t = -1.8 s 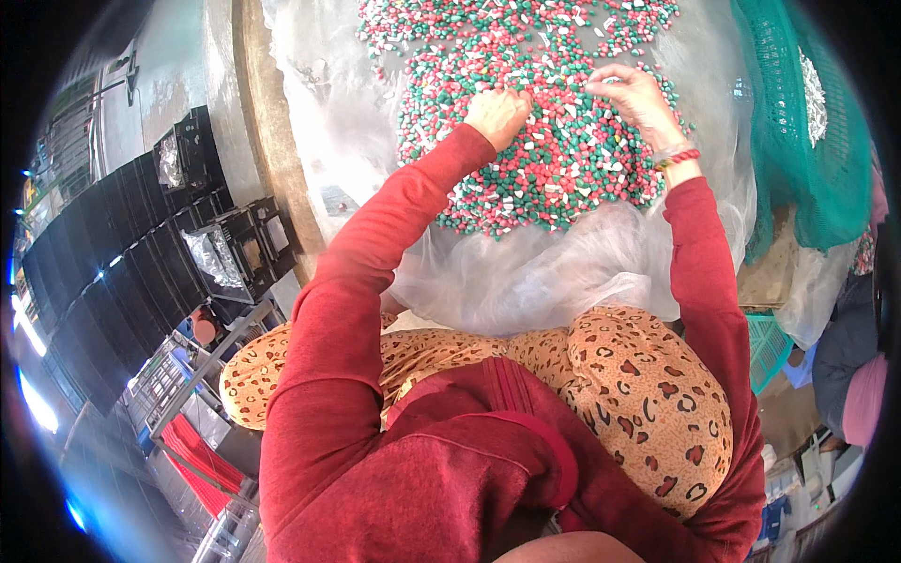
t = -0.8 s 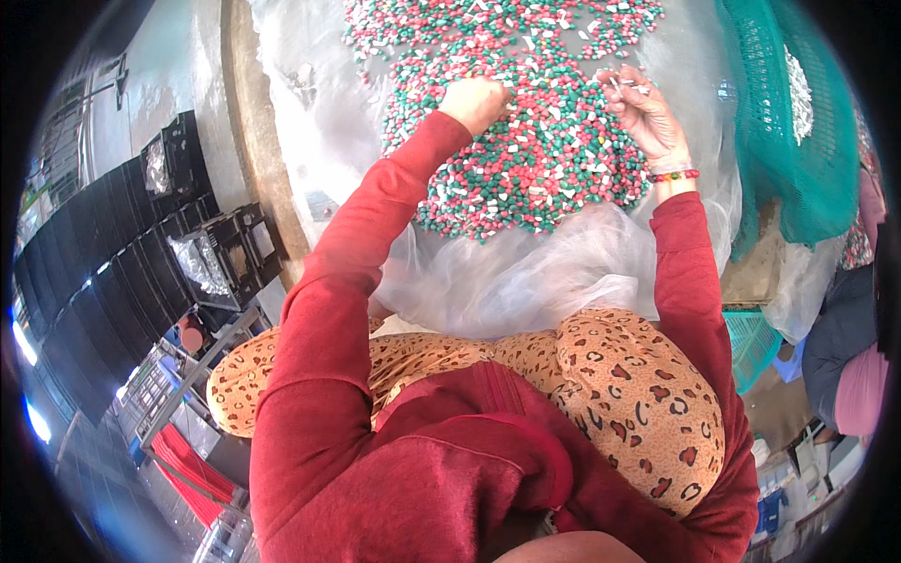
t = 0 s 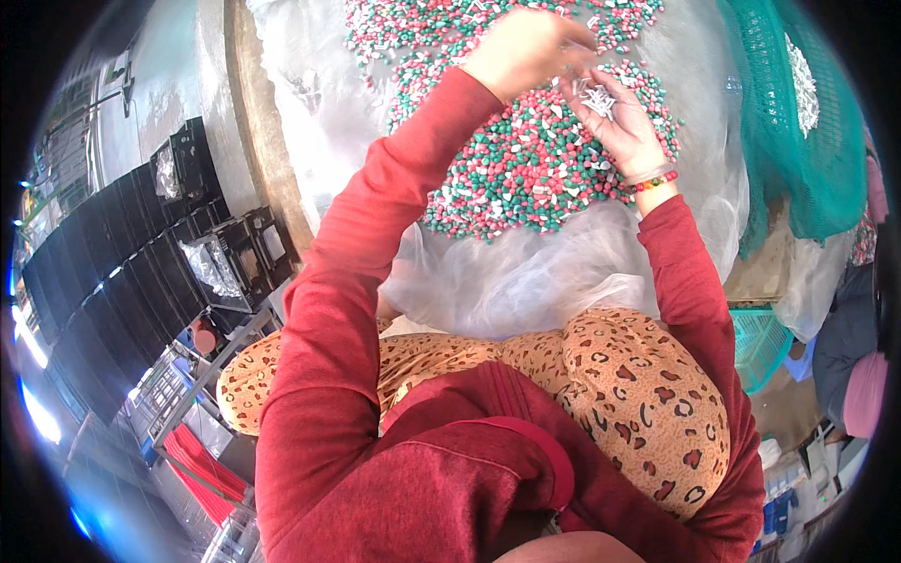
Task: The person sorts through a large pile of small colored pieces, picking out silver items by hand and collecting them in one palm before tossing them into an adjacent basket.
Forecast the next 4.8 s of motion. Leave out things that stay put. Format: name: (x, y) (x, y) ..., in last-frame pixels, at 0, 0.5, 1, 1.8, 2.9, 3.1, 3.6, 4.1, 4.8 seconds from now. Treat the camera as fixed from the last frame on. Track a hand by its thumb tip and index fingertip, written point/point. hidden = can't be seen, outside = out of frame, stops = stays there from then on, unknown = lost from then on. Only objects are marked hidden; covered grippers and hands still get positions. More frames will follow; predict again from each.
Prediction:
bunch of small silver pieces: (598, 101) (625, 92) (656, 106) (686, 109) (674, 112) (660, 112) (644, 108) (613, 115) (698, 130)
left hand: (576, 64)/(580, 53) (524, 66)/(514, 60) (587, 79)/(571, 70) (571, 119)/(573, 107) (567, 76)/(556, 66) (569, 76)/(559, 68) (527, 41)/(528, 33) (581, 69)/(570, 57) (575, 180)/(581, 165)
right hand: (598, 79)/(582, 68) (624, 58)/(605, 64) (659, 57)/(671, 84) (686, 58)/(698, 89) (678, 68)/(685, 102) (666, 82)/(661, 94) (646, 65)/(652, 96) (623, 81)/(607, 89) (696, 82)/(700, 117)

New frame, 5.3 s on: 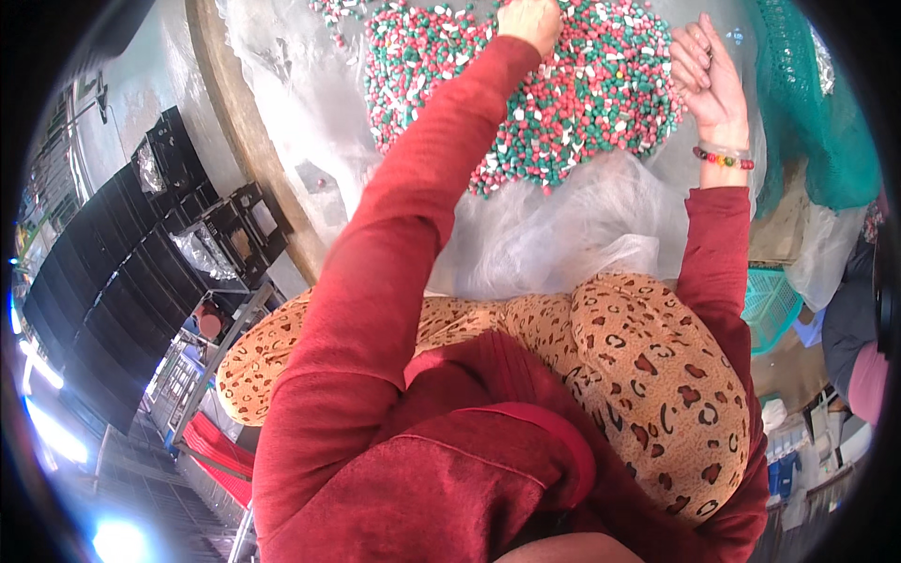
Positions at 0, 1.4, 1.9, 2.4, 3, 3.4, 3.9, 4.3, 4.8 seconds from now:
bunch of small silver pieces: (703, 73) (653, 62) (745, 107) (698, 96) (615, 71) (667, 107) (679, 113) (668, 103) (610, 91)
left hand: (561, 23)/(546, 18) outside outside (551, 82)/(562, 53) (477, 59)/(487, 45) (487, 65)/(484, 56) (481, 52)/(473, 41) (483, 42)/(481, 34) (524, 102)/(526, 92)
right hand: (703, 22)/(708, 53) (642, 17)/(652, 44) (742, 57)/(751, 89) (698, 45)/(707, 80) (599, 59)/(600, 51) (651, 66)/(643, 68) (696, 74)/(685, 99) (672, 74)/(647, 78) (590, 76)/(588, 68)

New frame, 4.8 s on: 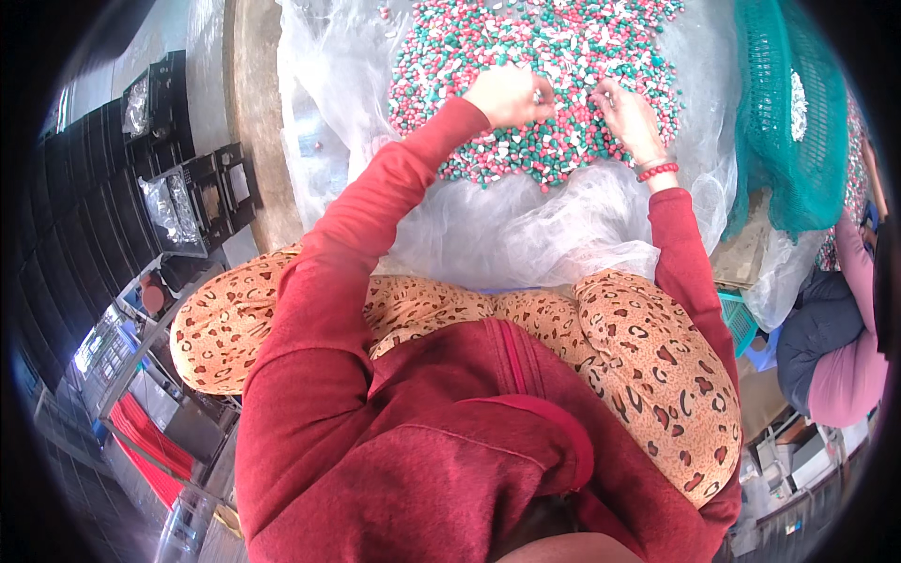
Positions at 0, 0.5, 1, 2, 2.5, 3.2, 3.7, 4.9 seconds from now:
bunch of small silver pieces: (617, 111) (697, 129) (691, 128) (634, 112) (631, 116) (712, 130) (661, 109) (706, 84)
left hand: (545, 104)/(546, 97) (541, 65)/(543, 72) (530, 47)/(518, 57) (563, 66)/(559, 57) (558, 47)/(545, 53) (611, 64)/(600, 59) (607, 22)/(611, 31) (645, 88)/(642, 83)
right hand: (604, 95)/(602, 89) (718, 116)/(707, 120) (703, 88)/(698, 119) (620, 100)/(621, 97) (619, 104)/(621, 105) (720, 104)/(708, 119) (644, 88)/(652, 96) (705, 55)/(688, 50)

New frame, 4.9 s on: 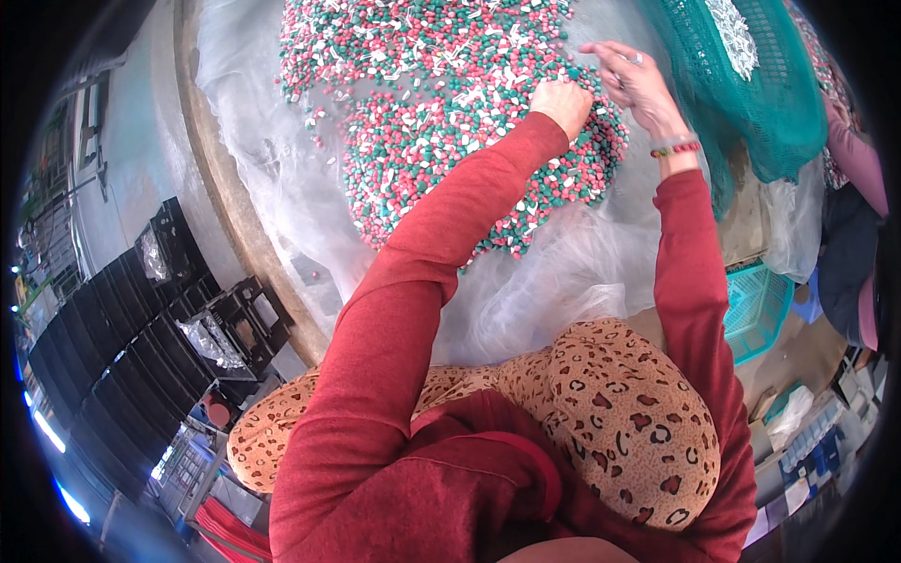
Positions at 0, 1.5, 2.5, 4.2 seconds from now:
bunch of small silver pieces: (621, 79) (606, 111) (562, 142) (733, 43)
left hand: (575, 109)/(570, 105) (422, 106)/(434, 98) (547, 149)/(539, 136) (447, 96)/(439, 89)
right hand: (605, 48)/(588, 52) (590, 93)/(580, 99) (544, 116)/(513, 118) (756, 14)/outside

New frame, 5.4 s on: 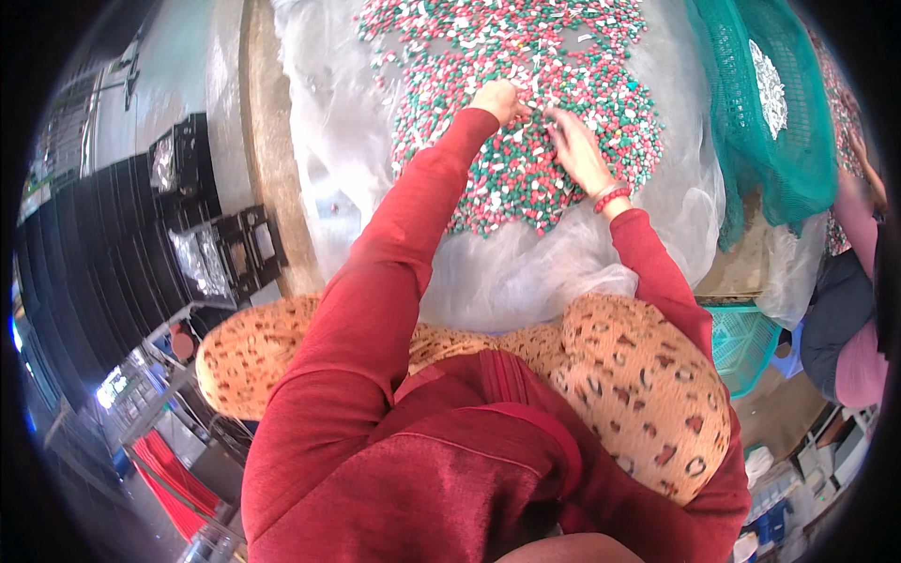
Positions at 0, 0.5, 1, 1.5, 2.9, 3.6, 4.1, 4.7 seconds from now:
bunch of small silver pieces: hidden hidden (540, 83) (583, 134) (597, 155) (557, 133) (594, 149) (593, 157)
left hand: (531, 112)/(514, 109) (497, 109)/(480, 116) (450, 109)/(463, 96) (414, 94)/(431, 105) (519, 75)/(501, 73) (571, 117)/(575, 98) (512, 77)/(515, 74) (514, 74)/(508, 68)
right hand: (558, 129)/(549, 110) (543, 108)/(515, 88) (536, 93)/(531, 80) (554, 115)/(561, 109) (624, 132)/(616, 132) (590, 103)/(560, 91) (618, 122)/(610, 148) (618, 133)/(611, 159)

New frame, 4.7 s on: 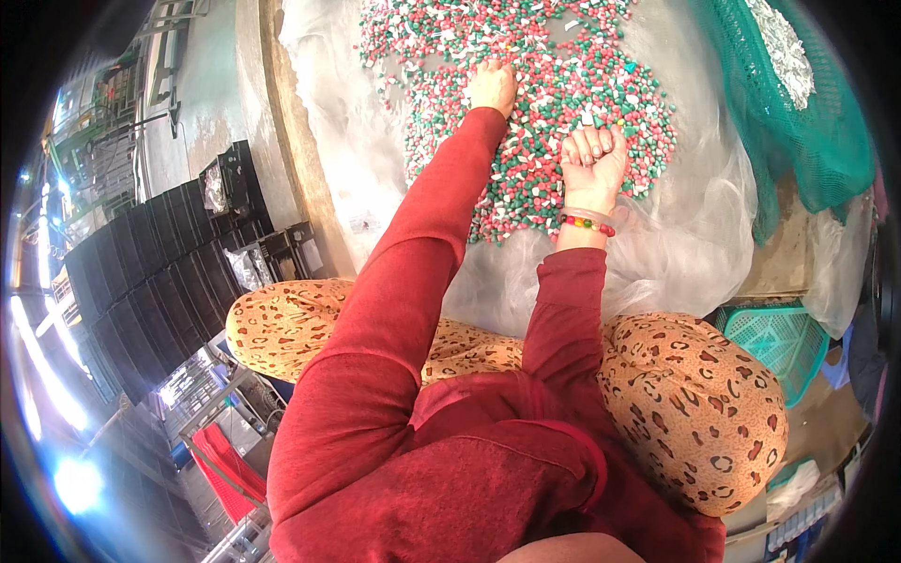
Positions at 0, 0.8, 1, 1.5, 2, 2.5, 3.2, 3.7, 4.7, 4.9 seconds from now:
bunch of small silver pieces: (593, 153) (594, 151) (628, 153) (616, 143) (576, 133) (586, 136) (591, 144) (630, 163) (615, 159) (630, 165)
left hand: (516, 79)/(509, 74) (503, 56)/(496, 58) (534, 64)/(526, 63) (548, 46)/(525, 41) (529, 68)/(521, 72) (526, 45)/(525, 40) (522, 84)/(531, 83) (541, 44)/(533, 43) (538, 39)/(534, 35) (551, 42)/(547, 35)
right hand: (618, 124)/(611, 154) (630, 120)/(611, 145) (648, 135)/(636, 135) (625, 117)/(619, 99) (597, 108)/(575, 94) (601, 107)/(582, 110) (611, 110)/(588, 108) (662, 151)/(644, 160) (649, 126)/(631, 148) (666, 144)/(646, 161)

